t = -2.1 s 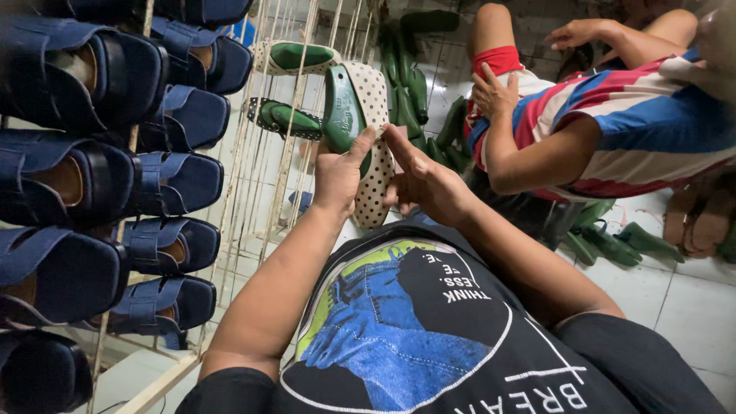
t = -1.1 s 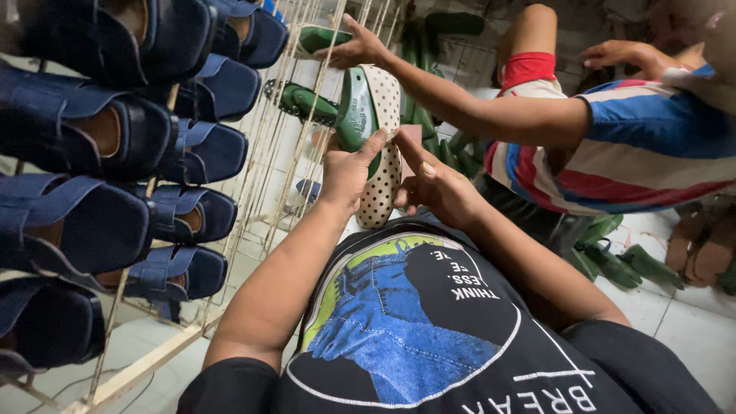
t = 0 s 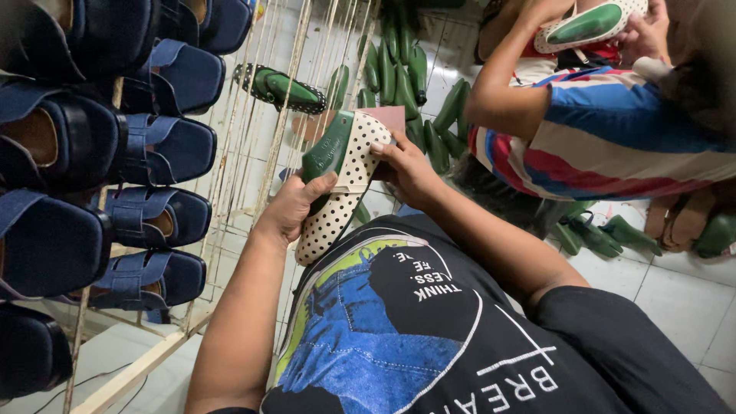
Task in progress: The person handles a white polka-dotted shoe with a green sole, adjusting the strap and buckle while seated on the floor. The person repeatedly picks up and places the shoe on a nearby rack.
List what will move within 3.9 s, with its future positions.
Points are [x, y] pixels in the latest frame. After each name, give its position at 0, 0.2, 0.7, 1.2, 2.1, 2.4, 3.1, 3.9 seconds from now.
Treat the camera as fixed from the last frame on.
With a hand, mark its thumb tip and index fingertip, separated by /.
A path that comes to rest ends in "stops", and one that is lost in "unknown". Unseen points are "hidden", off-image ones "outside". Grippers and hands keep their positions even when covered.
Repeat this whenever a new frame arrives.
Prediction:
white polka-dot shoe on green last: [343, 178] [347, 177] [356, 168] [356, 138] [357, 134] [359, 134] [357, 126] [352, 128]
left hand: [332, 176]/[341, 167] [338, 172]/[346, 166] [356, 175]/[358, 154] [360, 141]/[364, 128] [357, 142]/[354, 121] [360, 144]/[363, 130] [369, 141]/[357, 115] [364, 138]/[356, 118]
right hand: [378, 145]/[369, 133] [384, 144]/[376, 137] [395, 132]/[384, 121] [415, 126]/[414, 112] [390, 153]/[386, 140] [382, 153]/[381, 146] [384, 142]/[380, 138] [394, 141]/[388, 129]

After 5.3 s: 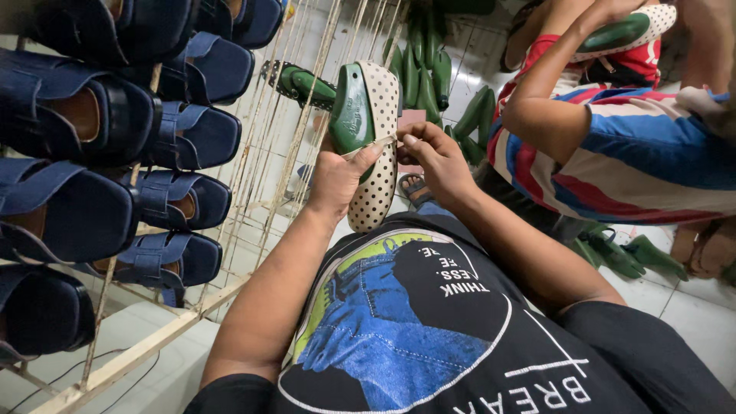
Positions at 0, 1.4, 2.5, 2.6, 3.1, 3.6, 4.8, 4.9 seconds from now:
white polka-dot shoe on green last: [368, 138] [366, 140] [369, 140] [367, 142] [363, 140] [366, 128] [380, 116] [384, 108]
left hand: [378, 148]/[376, 128] [381, 145]/[380, 138] [381, 142]/[377, 129] [378, 142]/[375, 129] [375, 143]/[378, 139] [378, 131]/[381, 126] [389, 118]/[387, 113] [396, 109]/[396, 107]
right hand: [409, 139]/[399, 135] [401, 136]/[396, 137] [408, 148]/[396, 139] [408, 149]/[396, 139] [406, 151]/[395, 138] [410, 144]/[398, 130] [442, 117]/[425, 112] [455, 108]/[437, 85]

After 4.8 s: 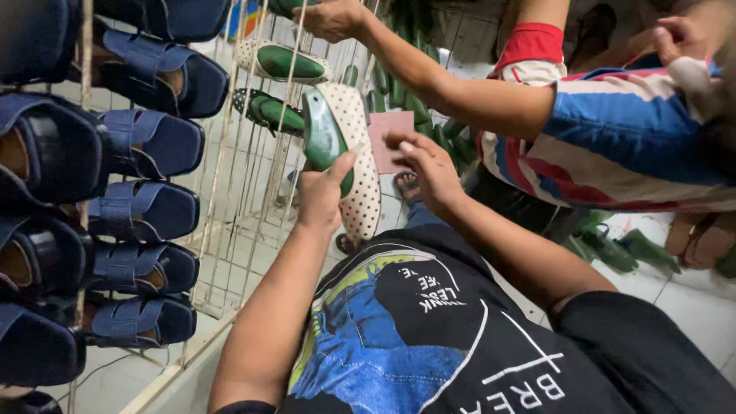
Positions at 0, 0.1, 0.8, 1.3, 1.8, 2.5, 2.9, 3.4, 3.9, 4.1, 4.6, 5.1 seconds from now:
white polka-dot shoe on green last: [344, 152] [348, 143] [383, 124] [392, 149] [380, 148] [361, 151] [373, 164] [371, 160] [371, 158] [368, 158] [365, 155] [387, 140]
left hand: [352, 156]/[352, 145] [359, 147]/[362, 139] [395, 130]/[400, 123] [395, 153]/[407, 134] [387, 154]/[391, 137] [372, 148]/[377, 144] [379, 169]/[380, 146] [384, 167]/[388, 154] [375, 173]/[371, 141] [372, 167]/[367, 139] [370, 168]/[362, 140] [378, 177]/[354, 127]
right hand: [408, 148]/[393, 139] [417, 146]/[402, 117] [441, 131]/[435, 93] [445, 101]/[422, 99] [429, 105]/[430, 86] [393, 142]/[389, 143] [418, 105]/[409, 93] [408, 154]/[404, 144] [397, 161]/[404, 160] [400, 157]/[400, 150] [397, 159]/[398, 141] [410, 141]/[396, 137]

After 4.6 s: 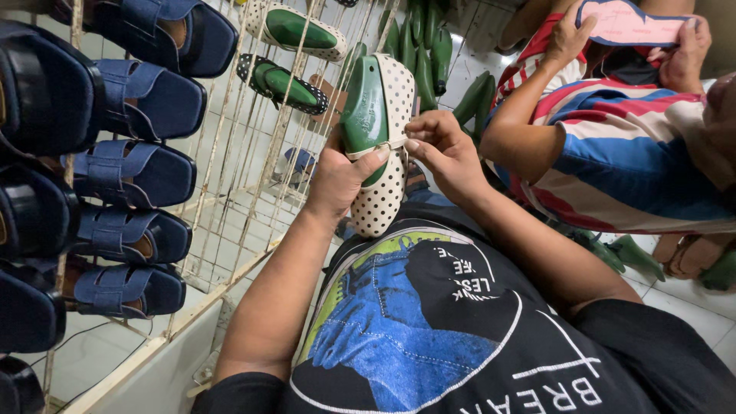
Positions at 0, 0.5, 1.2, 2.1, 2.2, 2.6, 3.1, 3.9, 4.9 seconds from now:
white polka-dot shoe on green last: [378, 138] [403, 125] [408, 148] [486, 319] [487, 319] [478, 321] [414, 279] [591, 385] [606, 410]
left hand: [384, 153]/[377, 122] [391, 163]/[371, 107] [420, 166]/[409, 125] [498, 333]/[514, 314] [498, 322]/[503, 294] [491, 318]/[500, 291] [418, 282]/[427, 262] [596, 370]/[599, 351] [625, 400]/[621, 378]
right hand: [411, 146]/[414, 126] [426, 128]/[412, 122] [456, 167]/[444, 154] [496, 333]/[517, 319] [505, 347]/[529, 333] [487, 351]/[503, 332] [452, 325]/[451, 308] outside/[640, 401] outside

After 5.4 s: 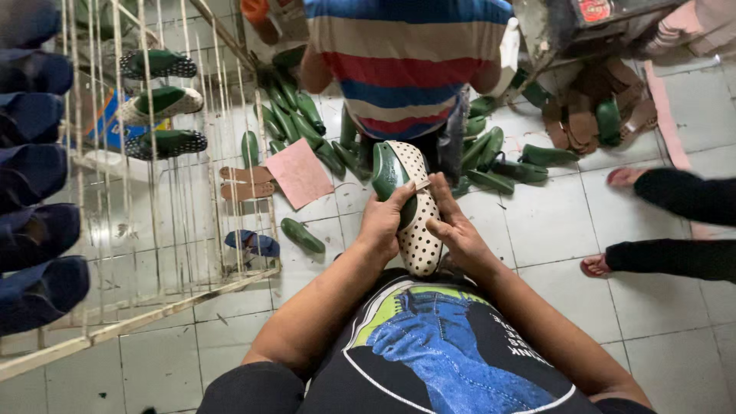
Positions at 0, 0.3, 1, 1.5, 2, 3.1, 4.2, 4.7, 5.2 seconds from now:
white polka-dot shoe on green last: [408, 201] [361, 198] [364, 209] [374, 245] [335, 223] [248, 182] [245, 163] [276, 163] [239, 127]
left hand: [410, 184]/[412, 179] [364, 183]/[366, 178] [371, 205]/[361, 191] [381, 238]/[359, 219] [272, 264]/[289, 257] [253, 192]/[251, 169] [257, 186]/[254, 150] [258, 181]/[221, 126] [237, 261]/[225, 260]
right hand: [428, 222]/[437, 175] [402, 212]/[418, 175] [374, 248]/[414, 212] [382, 275]/[384, 252] [340, 258]/[348, 232] [267, 221]/[282, 191] [275, 153]/[268, 94] [298, 154]/[295, 149] [264, 124]/[264, 116]

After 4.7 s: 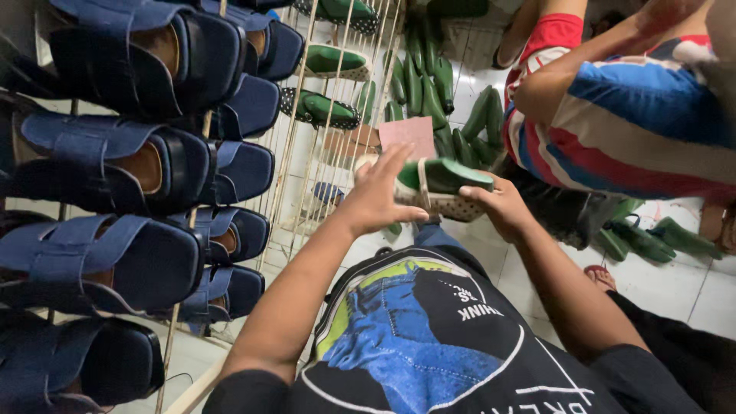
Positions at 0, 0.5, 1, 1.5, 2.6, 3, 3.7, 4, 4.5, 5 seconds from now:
white polka-dot shoe on green last: [435, 187] [406, 123] [335, 167] [300, 163] [309, 164] stops
white polka-dot shoe on green last: [331, 61] [331, 61] [331, 61] hidden [321, 65] [405, 143] [401, 208] [393, 215] [394, 217] [397, 222]
left hand: [422, 218]/[409, 144] [351, 260]/[333, 245] [358, 304]/[338, 289] [337, 336]/[321, 320] [352, 277]/[336, 260] [387, 199]/[385, 186] [366, 190]/[419, 203] [367, 197]/[418, 208] [366, 200]/[418, 219] [369, 195]/[419, 220]
right hand: [466, 191]/[459, 175] [436, 132]/[434, 116] [353, 177]/[352, 158] [316, 181]/[311, 157] [335, 82]/[334, 58] [422, 172]/[425, 157] [439, 232]/[437, 219] [429, 237]/[430, 215] [430, 228]/[424, 224] [430, 246]/[429, 232]

